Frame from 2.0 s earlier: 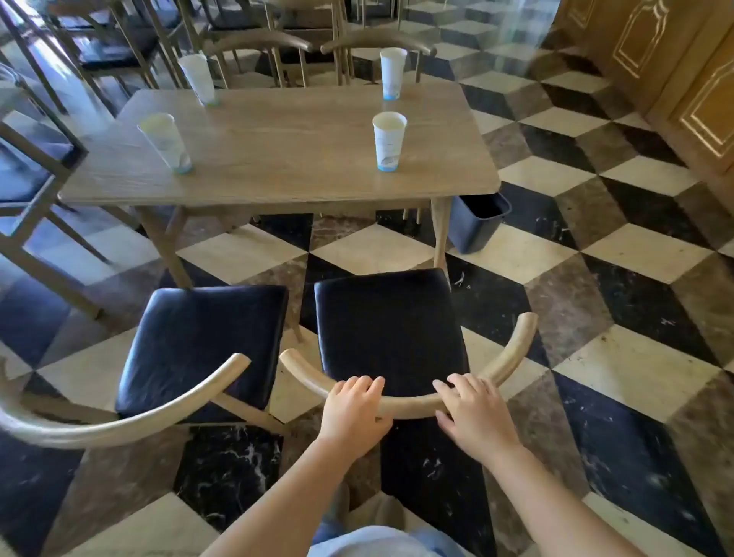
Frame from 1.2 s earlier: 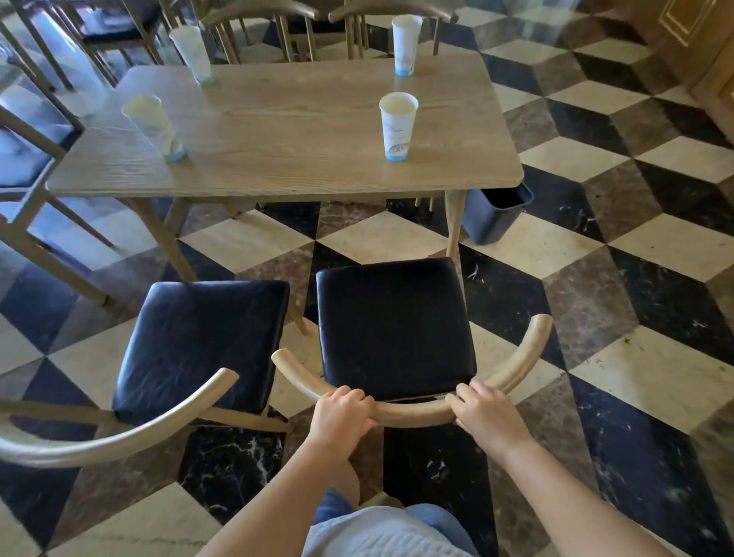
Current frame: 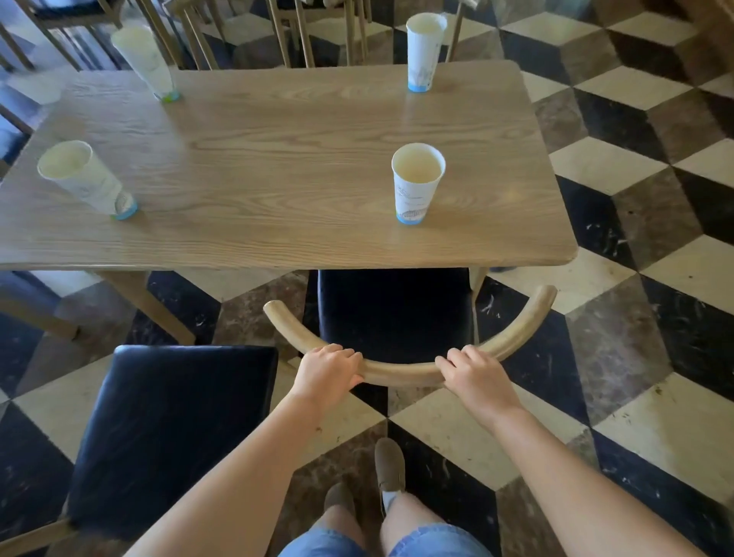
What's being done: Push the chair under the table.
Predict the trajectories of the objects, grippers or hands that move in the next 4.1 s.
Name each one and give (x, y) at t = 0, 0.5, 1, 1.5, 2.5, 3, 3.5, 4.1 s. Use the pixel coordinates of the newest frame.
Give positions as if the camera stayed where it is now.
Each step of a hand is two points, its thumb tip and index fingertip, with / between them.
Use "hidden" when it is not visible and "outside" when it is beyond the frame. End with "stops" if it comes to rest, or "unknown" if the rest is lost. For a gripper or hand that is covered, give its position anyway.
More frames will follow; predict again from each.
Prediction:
wooden chair with black seat: (396, 322) (398, 316) (407, 295) stops
wooden chair with black seat: (172, 436) (172, 436) (172, 436) (172, 436) (172, 451) (172, 439) (190, 370) (203, 318)
left hand: (363, 370)/(360, 350) (357, 389)/(358, 351) outside outside outside outside outside (27, 379)/(47, 363)
right hand: (462, 395)/(452, 371) (440, 394)/(435, 363) outside/(223, 514) outside outside outside (76, 550)/(62, 535) (121, 399)/(115, 388)

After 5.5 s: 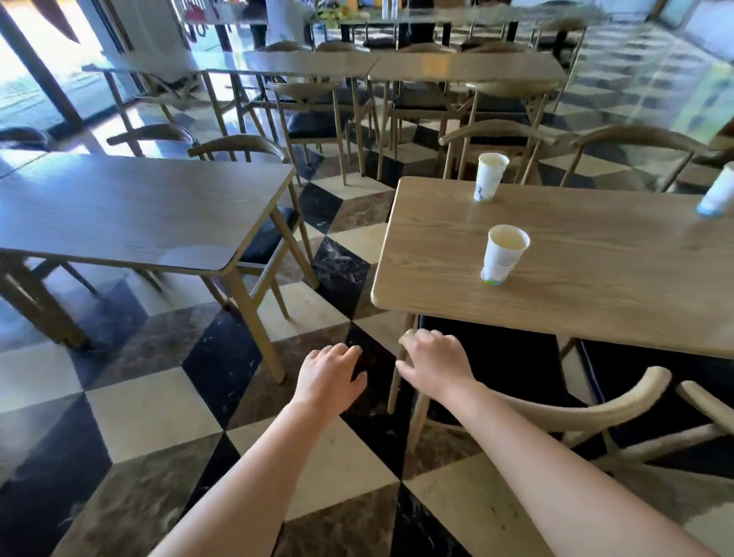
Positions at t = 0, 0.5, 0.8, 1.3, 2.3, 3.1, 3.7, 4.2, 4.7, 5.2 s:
wooden chair with black seat: (499, 144) (499, 144) (499, 144) (499, 144) (499, 144) (499, 144) (499, 144) (499, 144) (499, 144) (496, 158)
left hand: (369, 366)/(362, 343) (290, 306)/(288, 291) (289, 244)/(286, 231) (306, 194)/(304, 183) (364, 112)/(363, 110) (412, 79)/(416, 77) (483, 62)/(489, 60) (533, 77)/(544, 79) (509, 104)/(517, 110) (506, 116)/(506, 119)
right hand: (394, 357)/(403, 337) (321, 303)/(330, 293) (307, 245)/(313, 239) (323, 194)/(329, 190) (376, 118)/(381, 118) (421, 84)/(427, 85) (488, 71)/(495, 74) (533, 91)/(531, 95) (501, 111)/(501, 118) (480, 119)/(483, 124)

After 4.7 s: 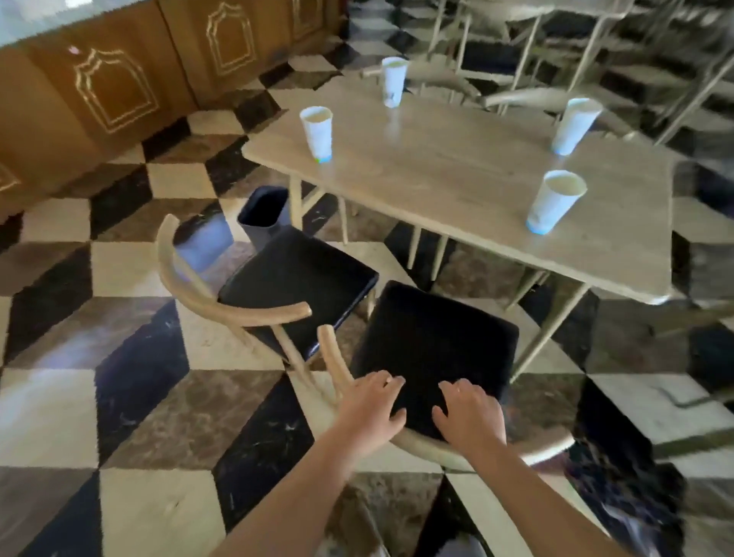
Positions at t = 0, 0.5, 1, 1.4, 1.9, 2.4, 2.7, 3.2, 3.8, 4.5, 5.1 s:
wooden chair with black seat: (436, 356) (432, 369) (431, 360) (436, 339) (451, 305) (460, 295) (459, 297) (453, 292) stops
left hand: (409, 401)/(405, 368) (383, 441)/(401, 410) (367, 429)/(383, 410) (384, 375)/(392, 366) (401, 335)/(410, 326) (427, 301)/(433, 293) (425, 305)/(432, 294) (406, 263)/(406, 255) (205, 266)/(213, 248) (183, 281)/(194, 269) (167, 277)/(186, 268)
right hand: (431, 399)/(439, 381) (454, 471)/(452, 444) (444, 477)/(458, 460) (455, 432)/(464, 417) (475, 372)/(483, 356) (496, 331)/(504, 318) (494, 311)/(501, 307) (424, 277)/(431, 271) (234, 273)/(250, 264) (211, 298)/(225, 286) (204, 317)/(214, 308)

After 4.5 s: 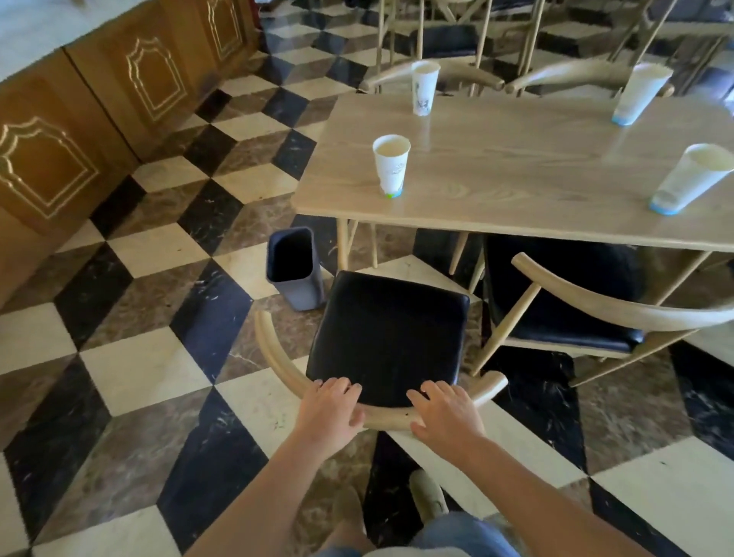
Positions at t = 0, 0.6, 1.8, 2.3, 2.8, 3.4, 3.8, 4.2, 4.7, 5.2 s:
wooden chair with black seat: (390, 342) (385, 347) (404, 299) (400, 294) (402, 292) (402, 279) stops
left hand: (366, 404)/(363, 380) (319, 399)/(333, 379) (369, 316)/(377, 299) (352, 299)/(364, 279) (368, 286)/(375, 271) (473, 288)/(476, 277) (647, 342)/(650, 323) outside outside outside
right hand: (410, 413)/(408, 388) (393, 435)/(399, 420) (460, 339)/(453, 319) (446, 316)/(440, 295) (428, 299)/(431, 286) (505, 290)/(511, 289) (680, 365)/(690, 353) outside outside outside

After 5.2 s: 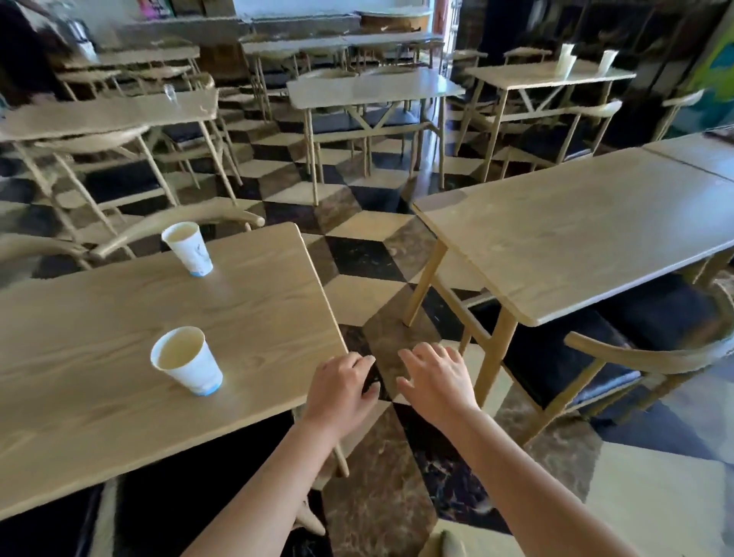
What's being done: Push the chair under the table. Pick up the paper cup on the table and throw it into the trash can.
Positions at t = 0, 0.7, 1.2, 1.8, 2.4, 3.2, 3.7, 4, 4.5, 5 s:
white paper cup: (189, 249) (189, 249) (189, 249) (189, 249) (188, 246) (223, 203) (255, 159) (253, 147) (214, 132) (145, 143)
white paper cup: (189, 361) (189, 361) (189, 361) (189, 361) (184, 363) (205, 231) (238, 174) (239, 160) (197, 142) (133, 158)
left hand: (379, 379)/(373, 354) (361, 277)/(348, 272) (305, 251)/(289, 248) (255, 277)/(238, 279) (200, 330)/(190, 331) (220, 227)/(216, 215) (251, 165)/(248, 161) (248, 150)/(246, 145) (203, 132)/(198, 127) (138, 146)/(133, 141)
right hand: (394, 373)/(399, 349) (369, 264)/(361, 252) (310, 233)/(298, 229) (254, 232)/(244, 227) (216, 233)/(199, 234) (239, 197)/(241, 192) (267, 154)/(265, 151) (265, 141)/(261, 138) (223, 126)/(219, 123) (154, 132)/(150, 130)

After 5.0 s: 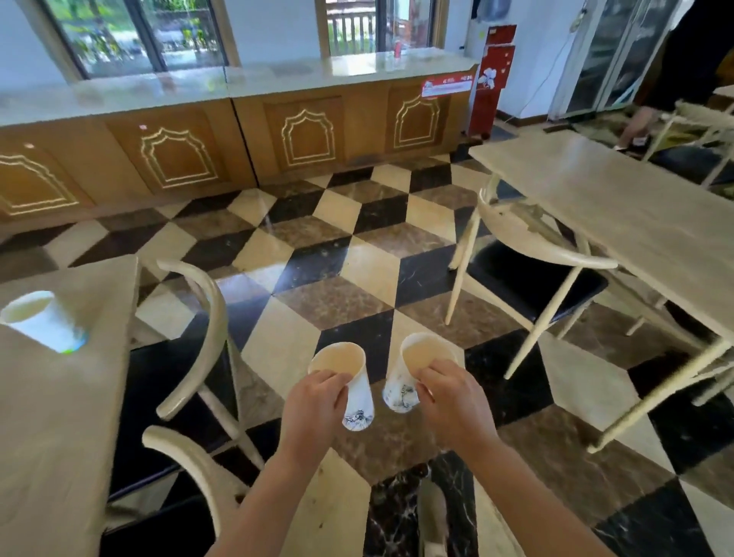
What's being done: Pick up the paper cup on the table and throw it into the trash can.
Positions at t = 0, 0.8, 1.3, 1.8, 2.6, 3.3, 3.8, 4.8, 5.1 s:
white paper cup: (415, 371) (275, 221) (213, 189) (157, 175) (64, 211) (58, 288) (83, 316) hidden hidden
white paper cup: (346, 382) (241, 240) (179, 201) (138, 191) (45, 232) (38, 310) (68, 330) hidden hidden
left hand: (340, 397)/(348, 382) (242, 240)/(241, 230) (173, 188)/(178, 198) (145, 185)/(139, 179) (43, 224)/(43, 221) (40, 301)/(37, 302) (67, 326)/(64, 328) outside outside
right hand: (425, 394)/(419, 386) (283, 223)/(274, 217) (221, 186)/(211, 181) (164, 171)/(159, 168) (77, 205)/(74, 200) (73, 279)/(63, 276) (92, 307)/(83, 306) outside outside

